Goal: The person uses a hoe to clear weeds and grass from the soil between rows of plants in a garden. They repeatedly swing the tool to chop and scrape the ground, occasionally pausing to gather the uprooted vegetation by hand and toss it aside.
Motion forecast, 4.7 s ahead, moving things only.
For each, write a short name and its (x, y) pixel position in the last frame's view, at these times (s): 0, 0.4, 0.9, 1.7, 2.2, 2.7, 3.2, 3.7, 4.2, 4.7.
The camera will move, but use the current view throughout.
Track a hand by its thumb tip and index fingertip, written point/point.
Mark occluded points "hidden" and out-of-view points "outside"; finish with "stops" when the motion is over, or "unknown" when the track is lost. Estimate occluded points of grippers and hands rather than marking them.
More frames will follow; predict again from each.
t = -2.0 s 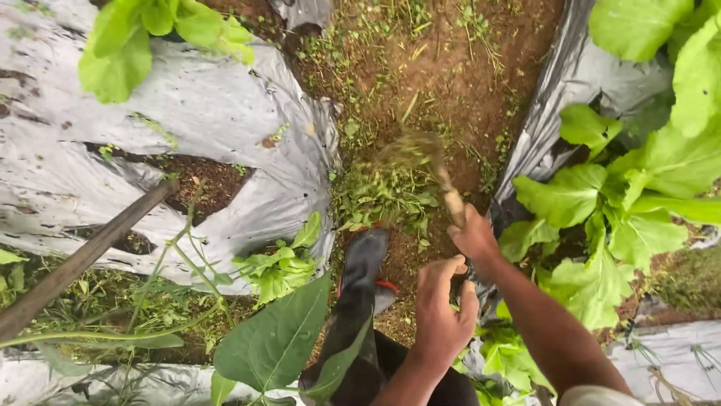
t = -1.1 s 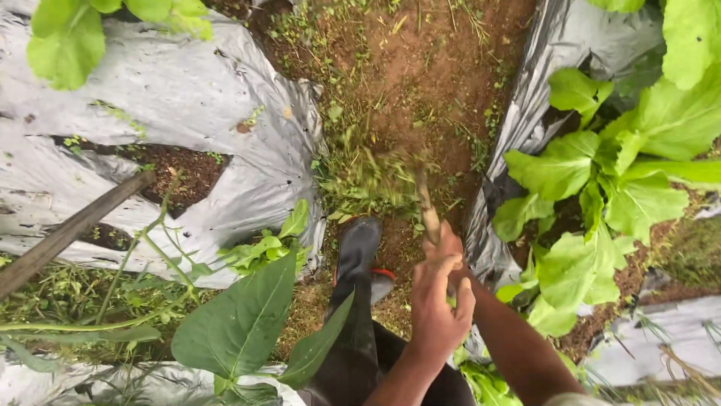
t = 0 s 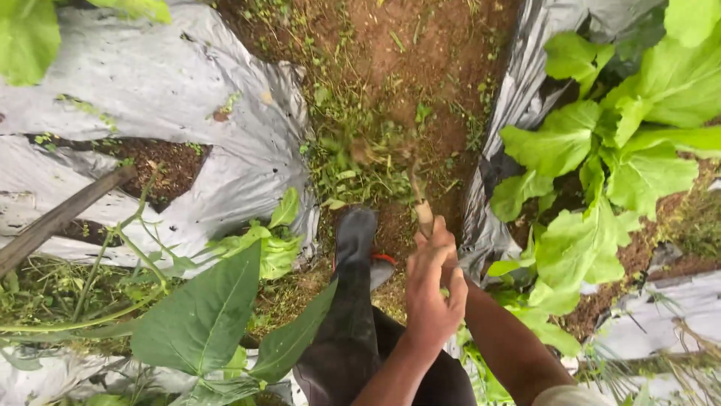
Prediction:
short hoe with wooden handle: (421, 205) (425, 231) (419, 273) (436, 136) (410, 258) (427, 251) (420, 173) (416, 277) (431, 280) (431, 230)
left hand: (457, 268)/(454, 250) (398, 254)/(391, 219) (391, 266)/(398, 227) (397, 260)/(391, 234) (390, 261)/(391, 227) (387, 278)/(390, 239) (394, 265)/(391, 233) (396, 277)/(403, 242) (391, 275)/(390, 243) (387, 278)/(379, 249)
right hand: (431, 221)/(432, 232) (418, 258)/(433, 252) (423, 316)/(431, 303) (422, 174)/(426, 166) (410, 292)/(422, 282) (418, 283)/(430, 275) (416, 203)/(422, 198) (418, 318)/(430, 304) (430, 321)/(439, 305) (428, 276)/(436, 260)

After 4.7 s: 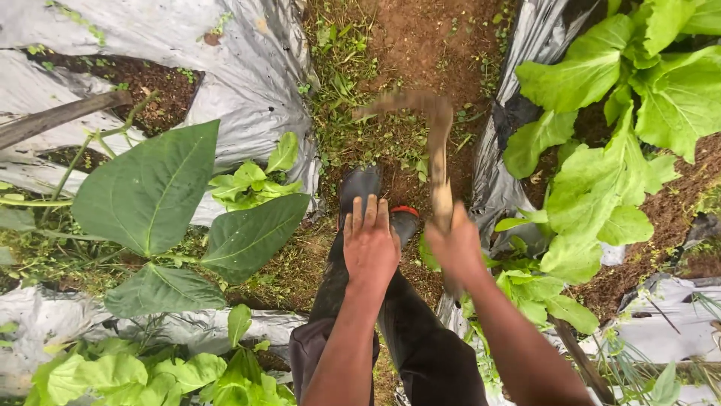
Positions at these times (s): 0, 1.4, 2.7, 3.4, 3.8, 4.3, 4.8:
short hoe with wooden handle: (440, 186) (430, 123) (445, 138) stops
bundle of cut green weeds: (363, 126) (363, 126) (381, 153) (347, 261) (191, 322) hidden hidden
left hand: (390, 231)/(383, 201) (361, 178)/(345, 142) (376, 178)/(378, 135) (345, 281)/(344, 244) (199, 336)/(181, 299) (357, 334)/(360, 325) (402, 323)/(401, 310)
right hand: (434, 230)/(443, 214) (419, 149)/(427, 143) (385, 151)/(398, 139) (349, 253)/(367, 234) (194, 338)/(213, 299) (373, 240)/(376, 231) (374, 131)/(384, 110)

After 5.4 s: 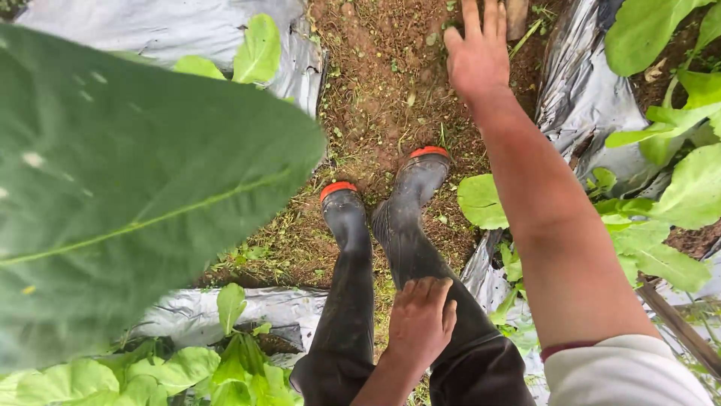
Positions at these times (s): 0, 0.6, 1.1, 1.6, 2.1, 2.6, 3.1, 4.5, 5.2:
short hoe with wooden handle: (517, 17) (517, 17) (517, 17) outside outside outside hidden outside hidden
small handful of weed scraps: hidden (435, 98) (201, 259) hidden hidden hidden hidden hidden hidden
left hand: (452, 301)/(448, 282) (447, 302)/(444, 283) (441, 306)/(432, 291) (451, 268)/(443, 243) (594, 286)/(576, 232) outside outside outside outside
right hand: (460, 55)/(454, 56) (434, 119)/(423, 106) (301, 204)/(305, 214) outside (529, 8)/outside outside unknown

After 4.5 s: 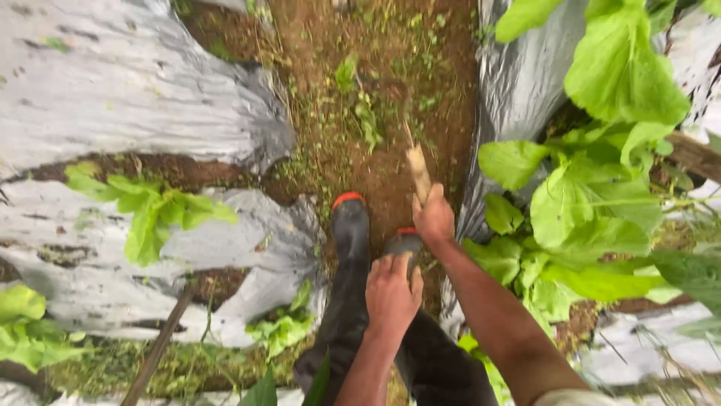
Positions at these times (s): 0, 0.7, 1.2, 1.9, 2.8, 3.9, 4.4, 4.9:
short hoe with wooden handle: (413, 152) (433, 79) (403, 176) (429, 157) (416, 171) (391, 161) (422, 235) (442, 63)
left hand: (416, 270)/(408, 255) (415, 268)/(409, 251) (391, 249)/(391, 227) (350, 201)/(352, 178) (383, 235)/(376, 201) (398, 266)/(389, 243) (372, 219)/(365, 186) (407, 283)/(400, 259)
right hand: (415, 197)/(429, 197) (424, 135)/(431, 128) (395, 225)/(411, 227) (409, 225)/(417, 227) (422, 223)/(435, 219) (415, 208)/(425, 200) (435, 282)/(445, 273) (423, 132)/(445, 124)

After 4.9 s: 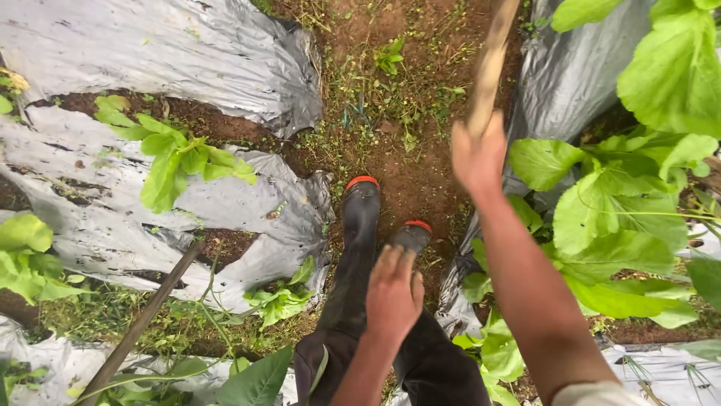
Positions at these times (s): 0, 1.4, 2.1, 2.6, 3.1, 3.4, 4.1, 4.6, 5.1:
short hoe with wooden handle: (493, 56) (512, 48) (430, 232) (426, 226) (471, 120) (435, 147) (465, 147) (419, 215) (435, 198)
left hand: (418, 275)/(413, 250) (424, 280)/(420, 258) (396, 220)/(400, 186) (393, 204)/(402, 177) (390, 237)/(393, 216) (403, 262)/(404, 241) (382, 235)/(380, 215) (381, 231)/(383, 199) (383, 240)/(387, 214)
right hand: (457, 126)/(480, 122) (475, 110)/(490, 115) (434, 280)/(444, 277) (426, 278)/(436, 274) (451, 185)/(461, 181) (428, 204)/(440, 195) (438, 210)/(457, 208) (428, 264)/(435, 252) (426, 254)/(438, 248)

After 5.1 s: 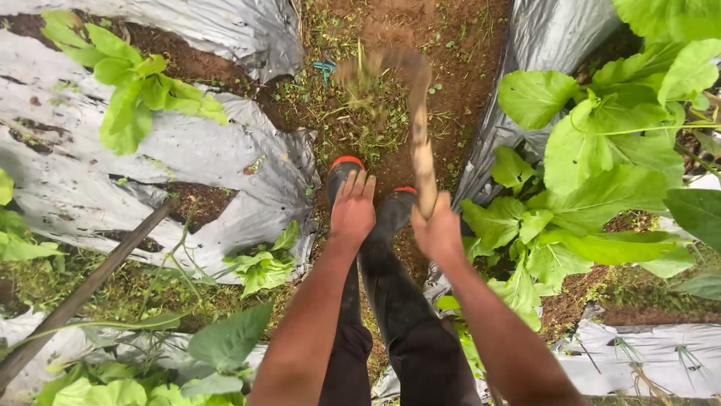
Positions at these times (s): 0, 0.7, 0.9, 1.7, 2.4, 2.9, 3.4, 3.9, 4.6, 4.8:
short hoe with wooden handle: (421, 147) (395, 144) (396, 187) (392, 134) (478, 69) (415, 185) (421, 186) (448, 87) stops
clump of weeds with brown dead leaf: hidden hidden (352, 110) (352, 110) (352, 110) (352, 110) (352, 110) (352, 110) (358, 117) (360, 129)
left hand: (369, 204)/(374, 176) (347, 177)/(345, 140) (362, 161)/(370, 125) (357, 191)/(357, 159) (367, 213)/(368, 193) (366, 190)/(368, 156) (378, 181)/(384, 160) (363, 165)/(357, 119) (357, 161)/(355, 118) (367, 179)/(365, 132)
right hand: (412, 210)/(425, 206) (398, 202)/(410, 196) (404, 241)/(417, 238) (389, 188)/(401, 181) (446, 132)/(460, 125) (412, 236)/(425, 228) (410, 234)/(424, 233) (419, 130)/(418, 105) (356, 130)/(377, 118) (363, 149)/(386, 133)

